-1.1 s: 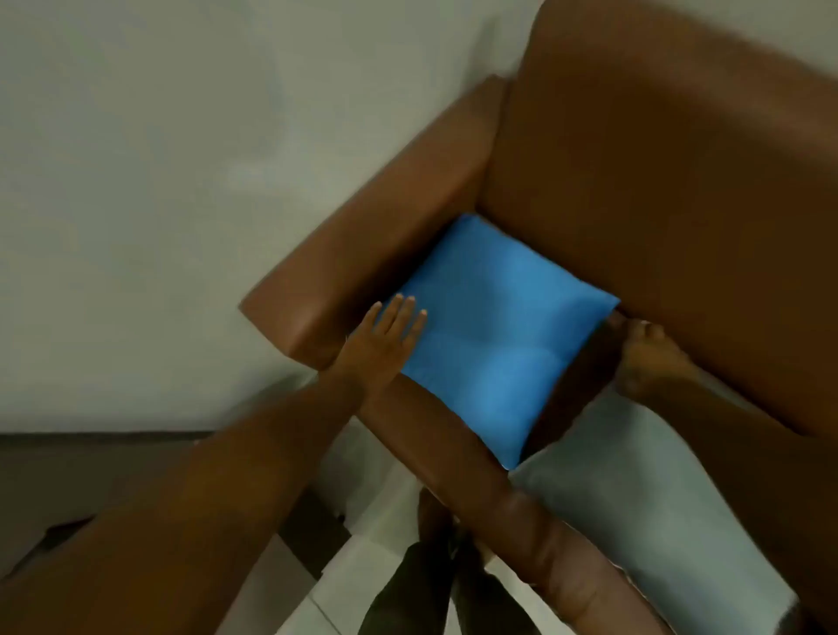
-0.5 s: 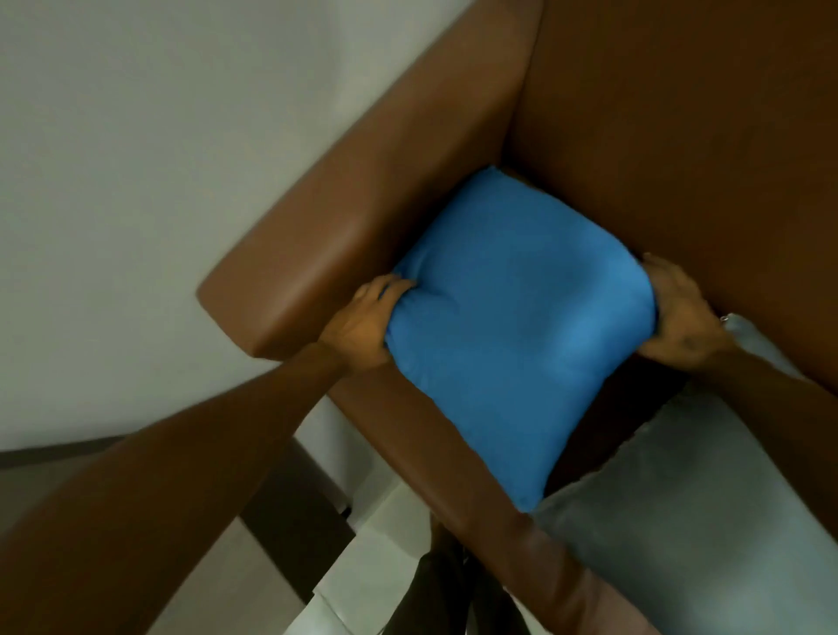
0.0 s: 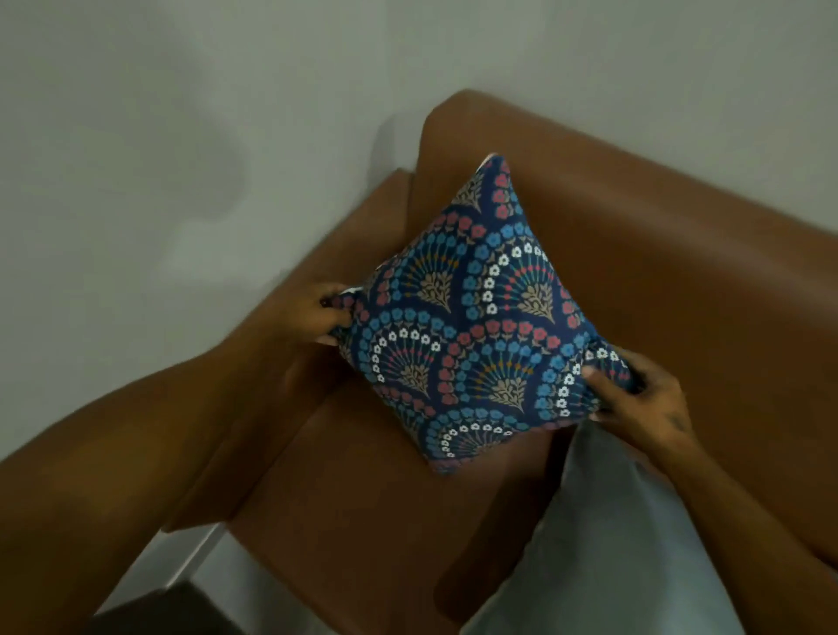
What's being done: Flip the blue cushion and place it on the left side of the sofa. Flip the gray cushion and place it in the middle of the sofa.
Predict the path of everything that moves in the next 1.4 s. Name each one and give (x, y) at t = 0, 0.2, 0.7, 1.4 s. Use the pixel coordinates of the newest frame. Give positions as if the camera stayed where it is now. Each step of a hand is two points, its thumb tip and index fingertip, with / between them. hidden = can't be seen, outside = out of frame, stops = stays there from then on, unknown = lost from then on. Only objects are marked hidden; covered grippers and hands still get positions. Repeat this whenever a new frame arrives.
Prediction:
blue cushion with fan-patterned side: (471, 327) (491, 325) (508, 309) (517, 354)
left hand: (356, 320)/(362, 300) (369, 317)/(374, 296) (380, 299)/(373, 273) outside/(560, 624)
right hand: (584, 381)/(590, 360) (610, 400)/(623, 368) (618, 390)/(663, 357) outside/(834, 609)

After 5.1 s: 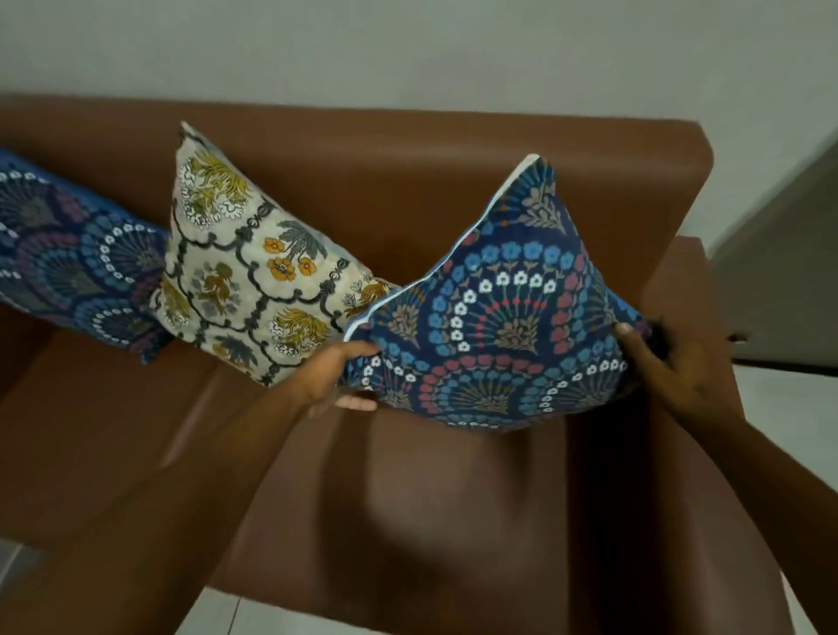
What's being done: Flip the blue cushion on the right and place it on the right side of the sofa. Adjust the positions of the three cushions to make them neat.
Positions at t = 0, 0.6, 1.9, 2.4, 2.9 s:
blue cushion with fan-patterned side: (72, 262) (72, 262) (72, 262) (72, 262) outside
gray cushion with cream floral side: (249, 268) (249, 268) (248, 262) (197, 253) (197, 253)
blue cushion with fan-patterned side: (498, 321) (516, 308) (270, 330) stops
left hand: (375, 353)/(379, 352) (410, 334)/(413, 337) (208, 306)/(226, 305) (26, 297)/(63, 310) (9, 274)/(54, 289)
right hand: (621, 331)/(617, 322) (601, 368)/(635, 310) (294, 301)/(344, 241) (57, 282)/(88, 231) (92, 248)/(104, 206)

